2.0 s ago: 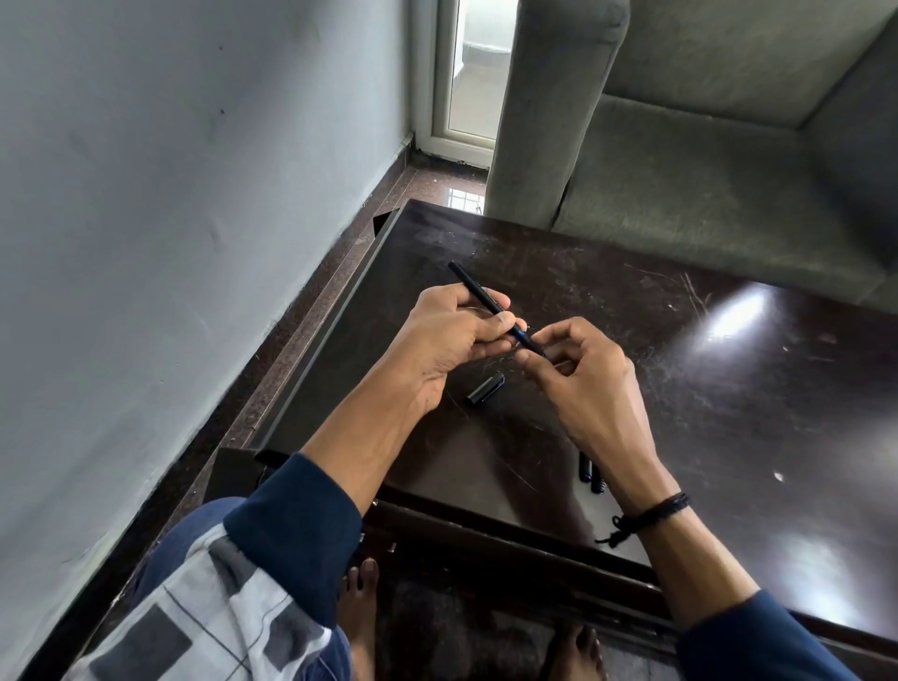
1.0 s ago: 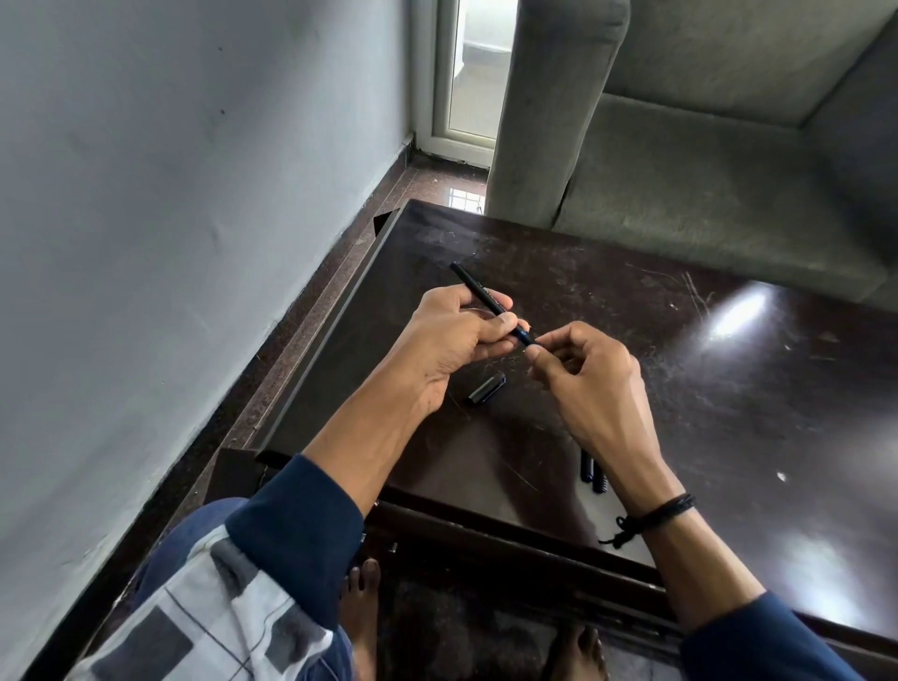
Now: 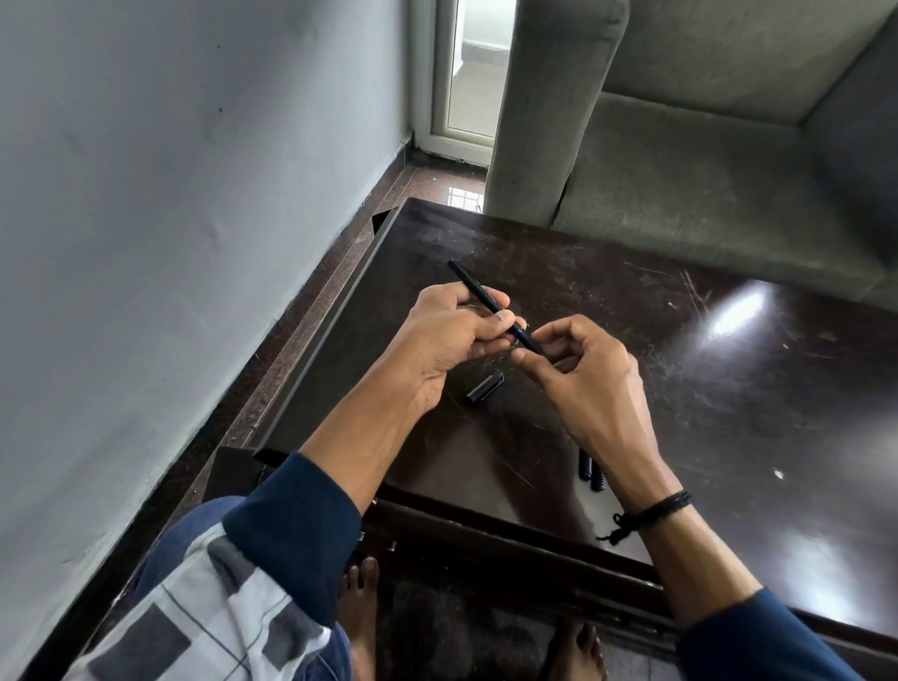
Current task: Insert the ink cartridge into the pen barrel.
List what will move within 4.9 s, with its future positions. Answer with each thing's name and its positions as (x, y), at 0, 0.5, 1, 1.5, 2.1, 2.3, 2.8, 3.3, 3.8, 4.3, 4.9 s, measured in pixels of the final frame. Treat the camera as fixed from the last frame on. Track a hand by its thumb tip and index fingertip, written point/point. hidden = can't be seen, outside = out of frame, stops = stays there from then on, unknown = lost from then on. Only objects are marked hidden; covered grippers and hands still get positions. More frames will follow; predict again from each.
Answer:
black pen with blue tip: (497, 309) (499, 310) (498, 308) (497, 308) (497, 308) (499, 309) (500, 309) (498, 309) (497, 308) (454, 284) (454, 283)
black pen cap: (485, 388) (485, 388) (485, 388) (485, 388) (485, 388) (485, 388) (485, 388) (485, 388) (485, 388) (485, 388) (524, 350)
left hand: (505, 326)/(506, 310) (507, 328)/(508, 313) (504, 326)/(507, 311) (505, 326)/(508, 310) (504, 326)/(507, 309) (507, 328)/(509, 312) (506, 328)/(509, 312) (505, 329)/(509, 311) (505, 329)/(509, 311) (463, 292)/(464, 278) (466, 292)/(466, 278)
right hand: (518, 347)/(532, 344) (524, 349)/(534, 348) (524, 347)/(530, 349) (529, 343)/(528, 354) (517, 344)/(528, 346) (531, 341)/(529, 356) (531, 340)/(527, 357) (520, 347)/(526, 350) (522, 348)/(529, 357) (517, 359)/(516, 361) (535, 357)/(528, 349)

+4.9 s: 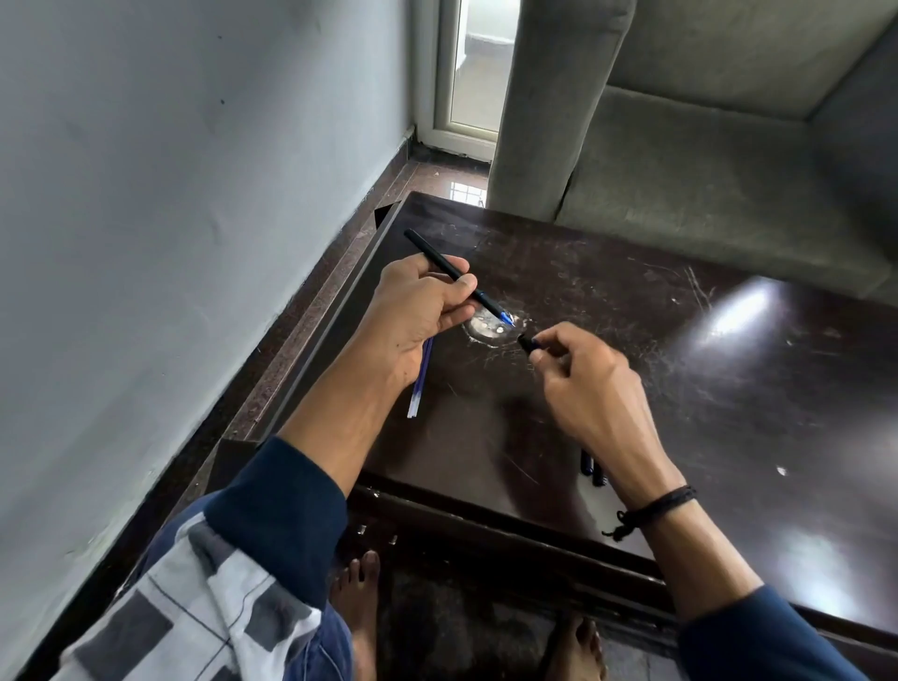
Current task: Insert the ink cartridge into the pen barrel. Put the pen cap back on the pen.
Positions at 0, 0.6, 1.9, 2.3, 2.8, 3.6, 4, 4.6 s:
black pen with blue tip: (457, 277) (466, 280) (505, 310) (508, 306) (511, 313) (509, 287) (501, 295) (518, 292)
black pen cap: (528, 344) (529, 338) (541, 346) (551, 334) (555, 337) (540, 302) (533, 307) (559, 306)
left hand: (469, 285)/(470, 272) (477, 292)/(480, 276) (524, 330)/(521, 315) (488, 287)/(465, 261) (458, 288)/(462, 275) (432, 255)/(435, 252) (434, 257)/(438, 252) (445, 263)/(447, 257)
right hand: (539, 351)/(532, 343) (540, 346)/(532, 335) (545, 356)/(542, 346) (551, 342)/(553, 334) (564, 348)/(561, 339) (547, 309)/(546, 301) (543, 309)/(539, 300) (588, 318)/(587, 317)

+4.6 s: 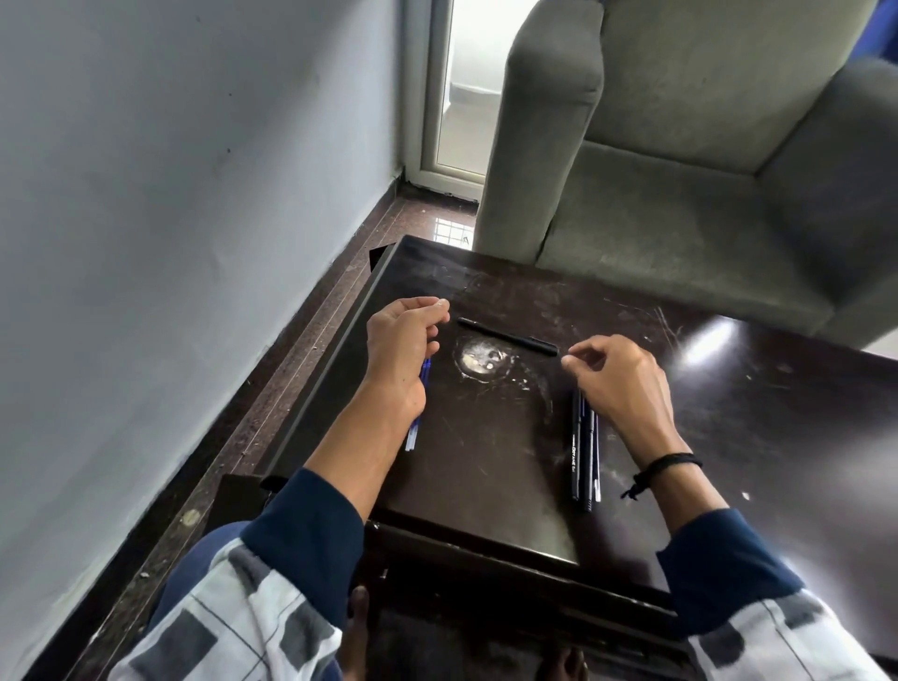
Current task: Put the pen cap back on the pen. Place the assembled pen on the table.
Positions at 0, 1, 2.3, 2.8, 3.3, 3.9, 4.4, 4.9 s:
black pen with blue tip: (577, 444) (560, 448) (529, 385) (524, 385) (545, 388) (549, 402) (520, 356) (505, 349)
black pen cap: (578, 402) (554, 399) (506, 378) (506, 376) (470, 360) (486, 395) (501, 428) (501, 428)
left hand: (442, 308)/(443, 303) (449, 310)/(451, 306) (506, 370)/(501, 368) (508, 370)/(504, 367) (472, 346)/(470, 336) (512, 396)/(497, 387) (510, 356)/(496, 345) (505, 345)/(510, 344)
right hand: (570, 357)/(569, 356) (548, 426)/(557, 426) (520, 381)/(528, 399) (525, 378)/(539, 414) (537, 388)/(538, 411) (556, 367)/(550, 373) (553, 367)/(552, 360) (535, 364)/(531, 380)

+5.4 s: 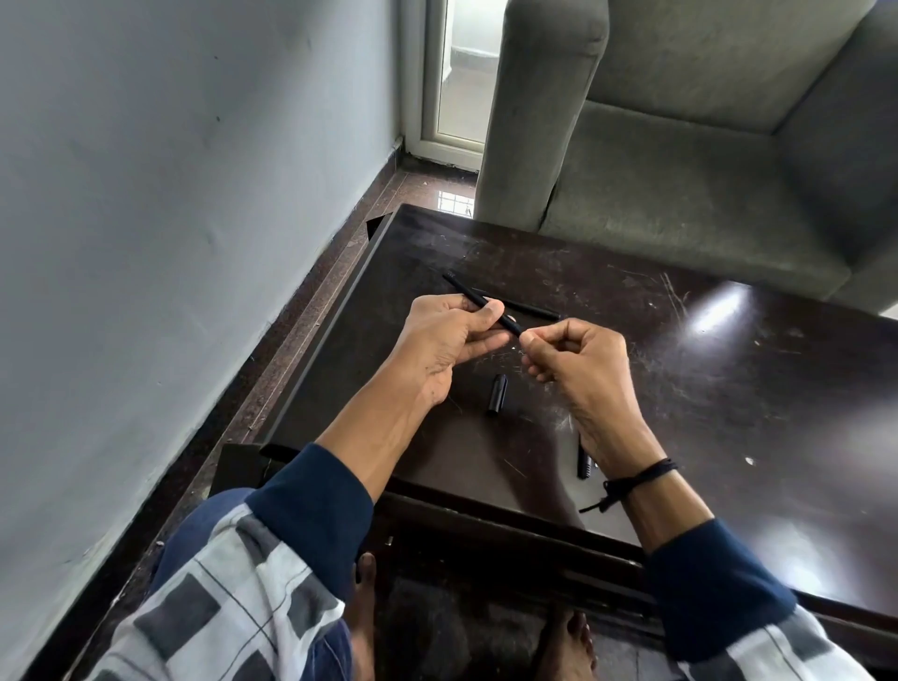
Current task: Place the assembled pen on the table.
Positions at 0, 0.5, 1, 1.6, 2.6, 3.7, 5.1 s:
right hand: (522, 335)/(528, 344) (527, 327)/(531, 329) (535, 319)/(532, 330) (522, 337)/(528, 338) (523, 324)/(530, 333) stops

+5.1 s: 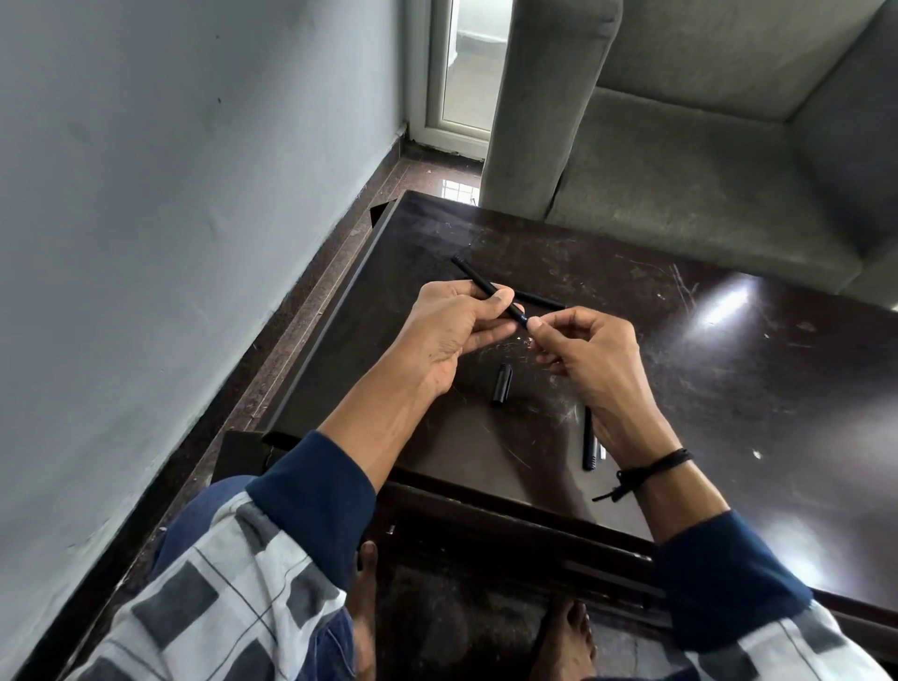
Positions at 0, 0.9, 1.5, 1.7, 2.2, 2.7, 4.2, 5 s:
right hand: (533, 319)/(535, 331) (521, 322)/(529, 331) (519, 324)/(523, 332) (517, 321)/(521, 333) (521, 313)/(515, 332) (522, 307)/(513, 334) (528, 317)/(531, 318) (530, 320)/(534, 318)

